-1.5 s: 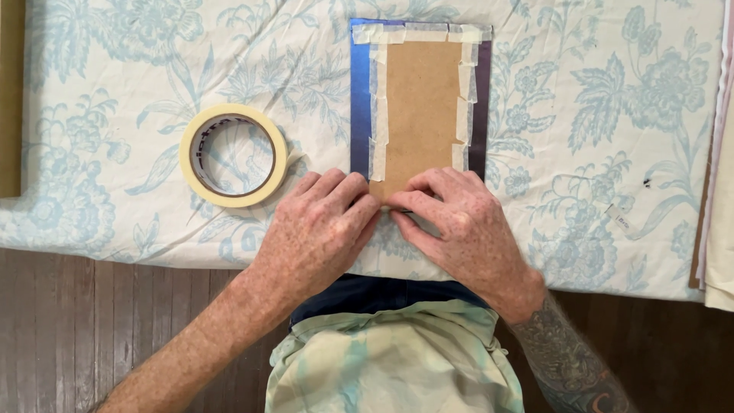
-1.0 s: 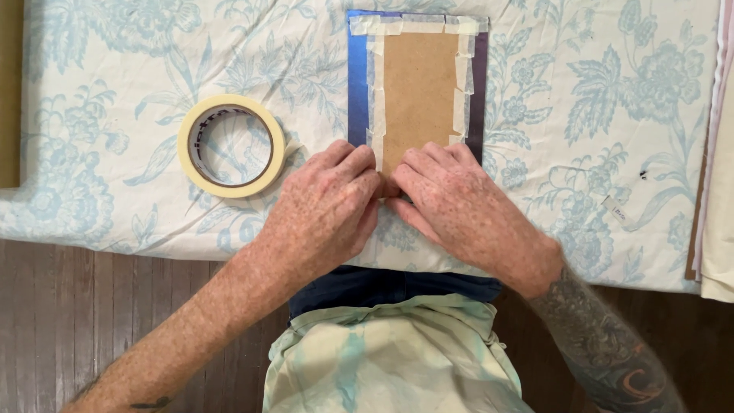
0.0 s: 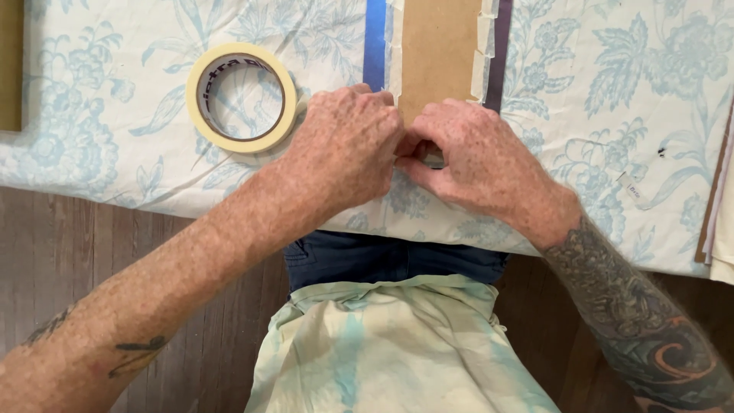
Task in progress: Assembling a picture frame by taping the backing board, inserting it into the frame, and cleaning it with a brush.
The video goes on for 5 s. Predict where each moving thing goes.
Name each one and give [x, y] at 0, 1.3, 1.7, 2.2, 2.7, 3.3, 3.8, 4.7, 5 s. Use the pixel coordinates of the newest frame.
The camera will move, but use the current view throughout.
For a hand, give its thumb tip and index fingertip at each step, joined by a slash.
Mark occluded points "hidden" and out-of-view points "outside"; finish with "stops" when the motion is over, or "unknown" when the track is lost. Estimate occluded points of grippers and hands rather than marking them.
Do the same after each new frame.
left hand: [390, 149]/[373, 142] [402, 152]/[386, 133] [386, 148]/[378, 127] [384, 175]/[374, 130] [399, 165]/[383, 117] [383, 132]/[377, 124] [391, 134]/[390, 111] [392, 135]/[390, 112] [385, 135]/[376, 123]
right hand: [400, 159]/[410, 158] [397, 163]/[407, 162] [399, 165]/[408, 160] [406, 158]/[413, 152] [420, 155]/[418, 149] [410, 189]/[411, 181] [384, 178]/[385, 174] [404, 180]/[404, 170] [427, 184]/[430, 172]

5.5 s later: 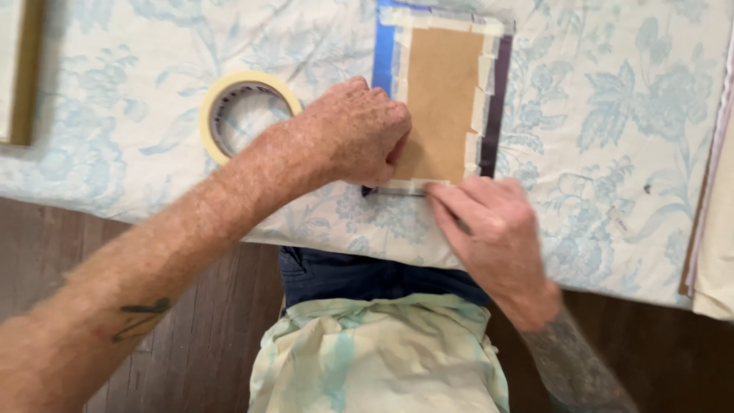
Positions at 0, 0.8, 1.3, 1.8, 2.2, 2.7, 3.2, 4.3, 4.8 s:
backing board wrapped in blue-purple print: [439, 101] [425, 91] stops
roll of masking tape: [251, 120] [247, 119] [245, 130] [260, 138] [270, 141] [236, 117] [239, 128] stops
left hand: [386, 157]/[382, 155] [284, 160]/[279, 141] [287, 160]/[294, 114] [317, 141]/[315, 137] [321, 141]/[321, 134] [293, 126]/[287, 118] [361, 196]/[343, 201] [362, 180]/[352, 180] [358, 183]/[347, 189]
right hand: [427, 203]/[430, 189] [350, 177]/[341, 132] [316, 142]/[307, 121] [330, 155]/[327, 94] [326, 141]/[324, 126] [402, 165]/[411, 153] [402, 217]/[405, 195] [374, 185]/[378, 186] [372, 185]/[380, 192]

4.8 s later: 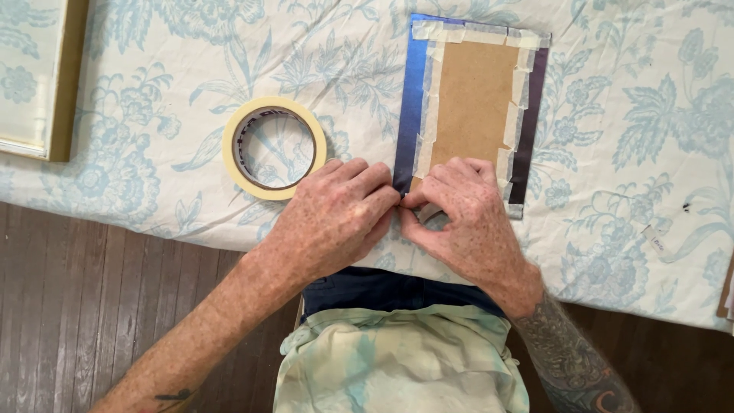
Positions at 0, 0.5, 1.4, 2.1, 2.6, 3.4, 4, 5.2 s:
backing board wrapped in blue-purple print: [471, 118] [475, 120] [454, 136] [453, 133] [454, 133] [457, 135] [462, 134] [468, 135]
left hand: [390, 201]/[379, 208] [396, 203]/[394, 197] [400, 189]/[390, 194] [398, 189]/[387, 196] [396, 190]/[389, 195] [398, 194]/[390, 198] [398, 203]/[392, 194] [396, 198]/[395, 190]
right hand: [404, 204]/[413, 211] [432, 245]/[437, 210] [403, 213]/[426, 224] [404, 216]/[420, 224] [403, 211]/[419, 223] [400, 201]/[417, 205] [400, 202]/[421, 197] [432, 204]/[422, 194]

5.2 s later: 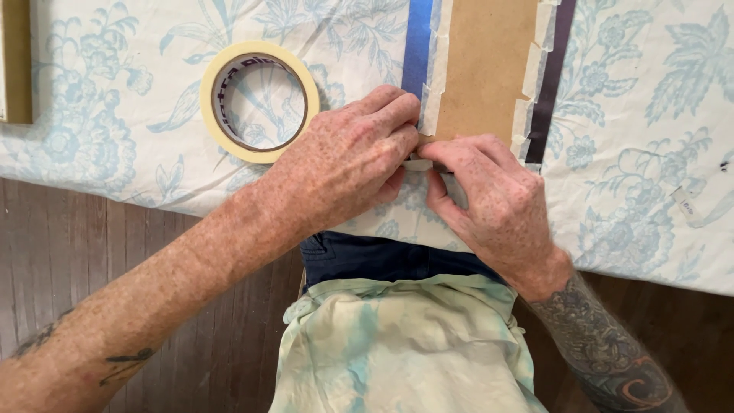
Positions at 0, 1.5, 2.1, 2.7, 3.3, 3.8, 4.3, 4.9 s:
backing board wrapped in blue-purple print: [483, 71] [480, 59] [484, 61] [485, 59] [487, 53] stops
left hand: [397, 157]/[396, 146] [388, 160]/[425, 116] [399, 158]/[434, 111] [397, 159]/[438, 111] [403, 151]/[423, 129] [397, 155]/[402, 147] [396, 153]/[394, 150] [394, 146]/[403, 141]
right hand: [438, 161]/[426, 149] [401, 157]/[423, 157] [402, 154]/[421, 158] [405, 154]/[420, 158] [404, 155]/[424, 159] [405, 155]/[412, 155] [407, 150]/[418, 154] [412, 137]/[433, 137]

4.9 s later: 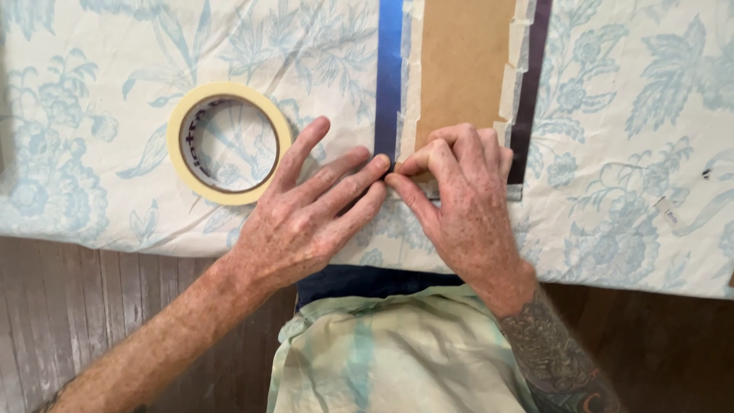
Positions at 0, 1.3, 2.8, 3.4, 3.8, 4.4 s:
backing board wrapped in blue-purple print: [460, 87] [458, 98] [469, 105] [615, 192] [534, 151] [520, 157]
left hand: [370, 188]/[379, 182] [364, 207]/[381, 189] [465, 268]/[440, 209] [408, 217]/[422, 160] [405, 204]/[401, 141] [393, 202]/[382, 130]
right hand: [389, 172]/[410, 172] [406, 212]/[405, 210] outside outside [645, 204]/[664, 159] [633, 209]/[647, 155]

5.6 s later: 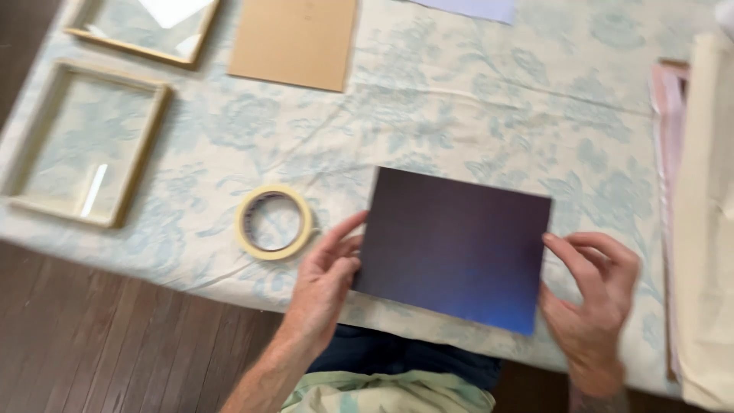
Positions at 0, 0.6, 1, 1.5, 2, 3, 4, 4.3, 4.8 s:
backing board wrapped in blue-purple print: [454, 247] [494, 241] [481, 262] [480, 257] [485, 253] [661, 301] [488, 190] [478, 193] [474, 192]
small gold picture frame with glass: [87, 143] [87, 143] [97, 147] [101, 165] [89, 207] [427, 171] [435, 187] [435, 192] [437, 194]
left hand: [358, 263]/[365, 214] [99, 216]/[106, 215] [41, 212]/[54, 229] [55, 228]/[61, 241] [29, 277]/[34, 272] [378, 161]/[381, 153] [385, 180]/[381, 169] [383, 185]/[380, 160] [383, 182]/[379, 152]
right hand: [538, 266]/[558, 237] [567, 281]/[553, 248] [541, 315]/[536, 263] [532, 311]/[532, 261] [549, 299]/[541, 256] outside [552, 207]/[580, 162] [541, 209]/[567, 166] [535, 207]/[561, 165]

